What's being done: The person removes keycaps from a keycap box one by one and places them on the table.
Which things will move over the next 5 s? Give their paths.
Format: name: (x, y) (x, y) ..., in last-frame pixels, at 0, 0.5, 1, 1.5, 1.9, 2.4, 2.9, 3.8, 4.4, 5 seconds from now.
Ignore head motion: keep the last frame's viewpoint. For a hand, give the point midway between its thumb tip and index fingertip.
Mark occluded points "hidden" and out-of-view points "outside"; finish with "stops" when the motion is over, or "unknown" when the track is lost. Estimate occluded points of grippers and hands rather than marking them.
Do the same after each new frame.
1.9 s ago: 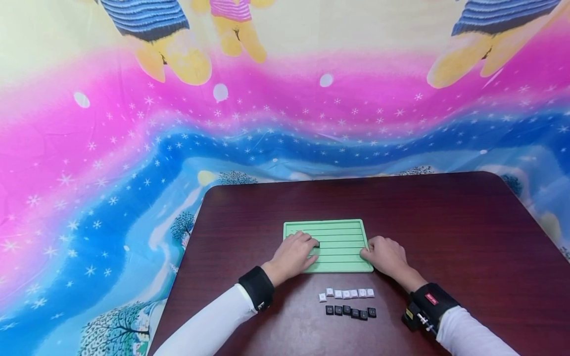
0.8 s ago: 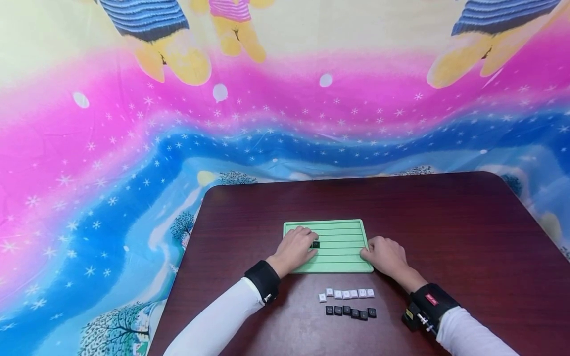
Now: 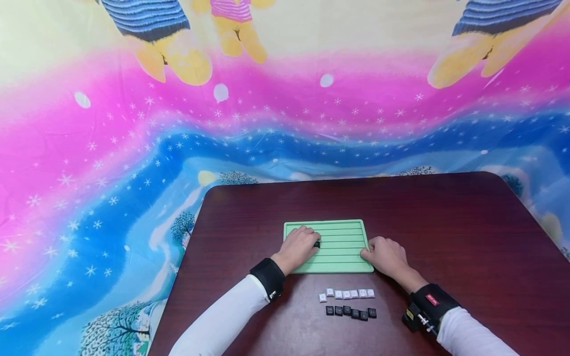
black keycap: (317, 244) (318, 244) (317, 244) (319, 248) (321, 252) (318, 258) (317, 264) (314, 270) (315, 276) (321, 288)
left hand: (322, 245) (321, 246) (321, 245) (324, 249) (324, 254) (322, 258) (321, 265) (319, 272) (321, 278) (325, 291)

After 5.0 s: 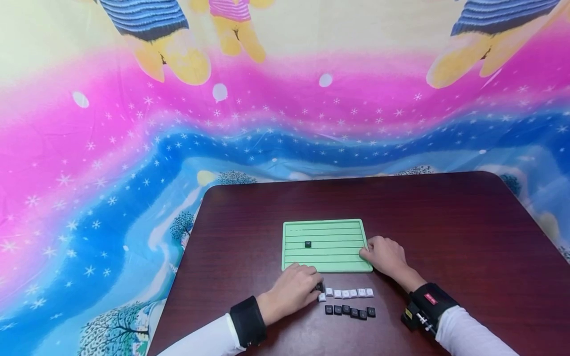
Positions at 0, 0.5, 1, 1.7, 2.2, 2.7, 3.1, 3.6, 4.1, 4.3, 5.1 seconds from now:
black keycap: (320, 288) (321, 298) (322, 306) (322, 309) stops
left hand: (324, 291) (325, 302) (325, 310) (324, 312) (325, 313) (325, 314) (326, 308) (323, 295) (318, 280) (318, 276) (311, 257)

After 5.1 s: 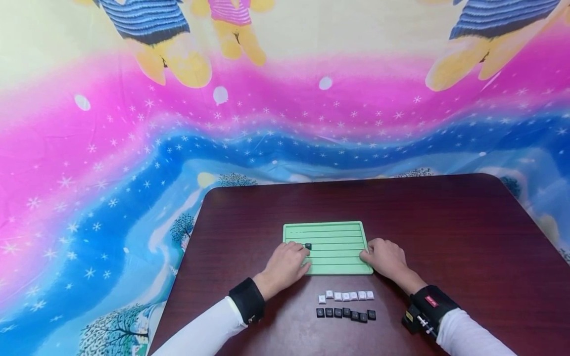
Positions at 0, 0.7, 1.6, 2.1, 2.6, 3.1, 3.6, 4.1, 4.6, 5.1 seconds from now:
left hand: (311, 259) (310, 248) (311, 246) (311, 247) (309, 248) (307, 248) (306, 248) (306, 250) (307, 254) (308, 259)

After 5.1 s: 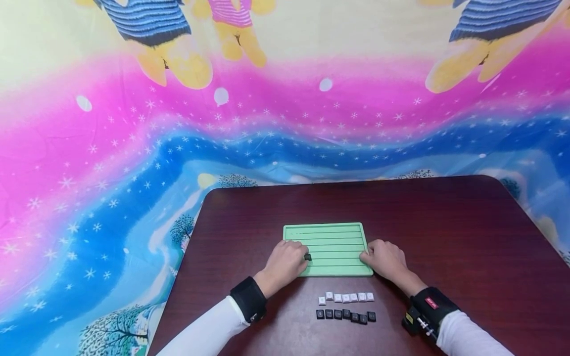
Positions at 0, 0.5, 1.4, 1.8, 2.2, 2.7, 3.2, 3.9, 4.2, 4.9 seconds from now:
black keycap: (307, 256) (309, 263) (308, 277) (308, 283) (308, 293) (307, 301) (308, 308) (309, 310) (309, 311) hidden
left hand: (308, 260) (309, 266) (311, 280) (311, 287) (310, 297) (311, 305) (313, 311) (313, 314) (313, 315) (315, 307)

